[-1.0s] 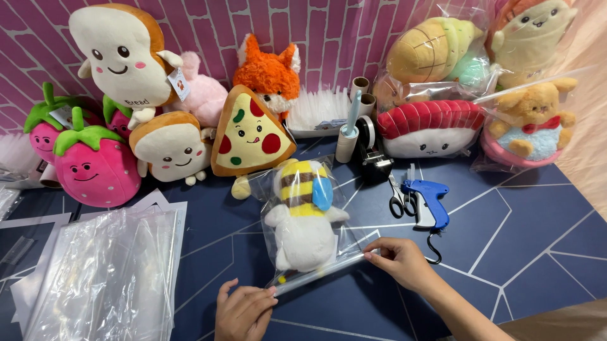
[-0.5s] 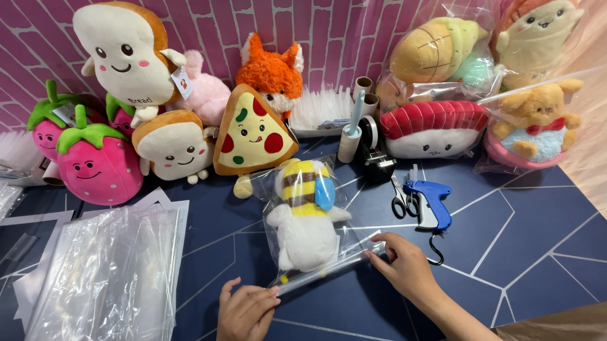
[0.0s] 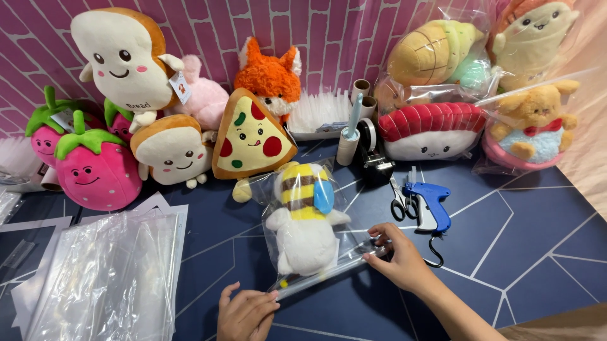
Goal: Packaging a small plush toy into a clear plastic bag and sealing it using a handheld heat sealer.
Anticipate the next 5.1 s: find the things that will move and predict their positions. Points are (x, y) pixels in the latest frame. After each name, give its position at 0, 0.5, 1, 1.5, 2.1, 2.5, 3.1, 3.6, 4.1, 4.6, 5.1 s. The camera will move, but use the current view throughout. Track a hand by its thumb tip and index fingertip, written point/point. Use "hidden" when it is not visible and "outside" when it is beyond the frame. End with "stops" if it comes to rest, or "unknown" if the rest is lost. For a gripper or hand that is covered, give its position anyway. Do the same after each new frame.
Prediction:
small piece of clear tape: hidden hidden (387, 165) (377, 160) (386, 169) (396, 181) (327, 273) (295, 290) hidden hidden hidden
left hand: (272, 304)/(277, 309) (270, 304)/(279, 306) (276, 307)/(280, 305) (277, 306)/(283, 299) (269, 304)/(283, 297) (270, 306)/(282, 298) (273, 304)/(277, 300) (272, 307)/(276, 303) stops
right hand: (367, 255)/(369, 236) (369, 249)/(367, 230) (395, 164)/(395, 166) (382, 156)/(383, 167) (387, 171)/(389, 178) (388, 177)/(387, 178) (349, 262)/(333, 267) (312, 291)/(297, 293) (314, 299)/(295, 277) (317, 304)/(294, 287) (343, 274)/(328, 258)

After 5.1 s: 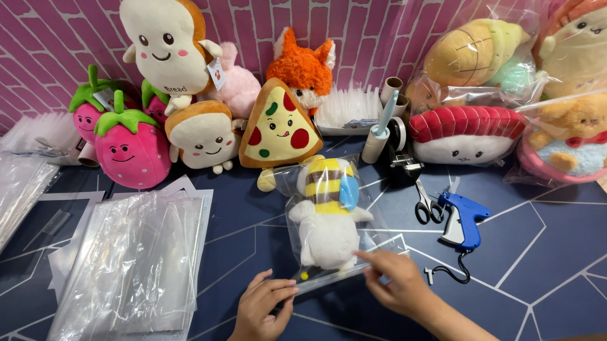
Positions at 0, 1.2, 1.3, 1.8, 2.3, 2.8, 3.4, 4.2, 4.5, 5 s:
white bee-costume plush in clear plastic bag: (328, 219) (325, 229) (325, 228) (327, 230) (332, 230) (324, 233) (332, 240) (532, 168) (549, 155) (497, 159)
left hand: (289, 293)/(295, 291) (272, 198)/(281, 198) (271, 200)/(275, 195) (302, 222)/(290, 185) (298, 223)/(296, 193) (293, 226)/(291, 194) (280, 227)/(302, 202) (345, 206)/(361, 190) (266, 205)/(290, 190) (248, 221)/(277, 208)
right hand: (366, 269)/(352, 252) (402, 221)/(389, 180) (376, 224)/(368, 183) (361, 208)/(355, 200) (358, 230)/(354, 214) (356, 230)/(349, 213) (376, 225)/(362, 202) outside/(593, 164) outside (567, 143)/(563, 146)

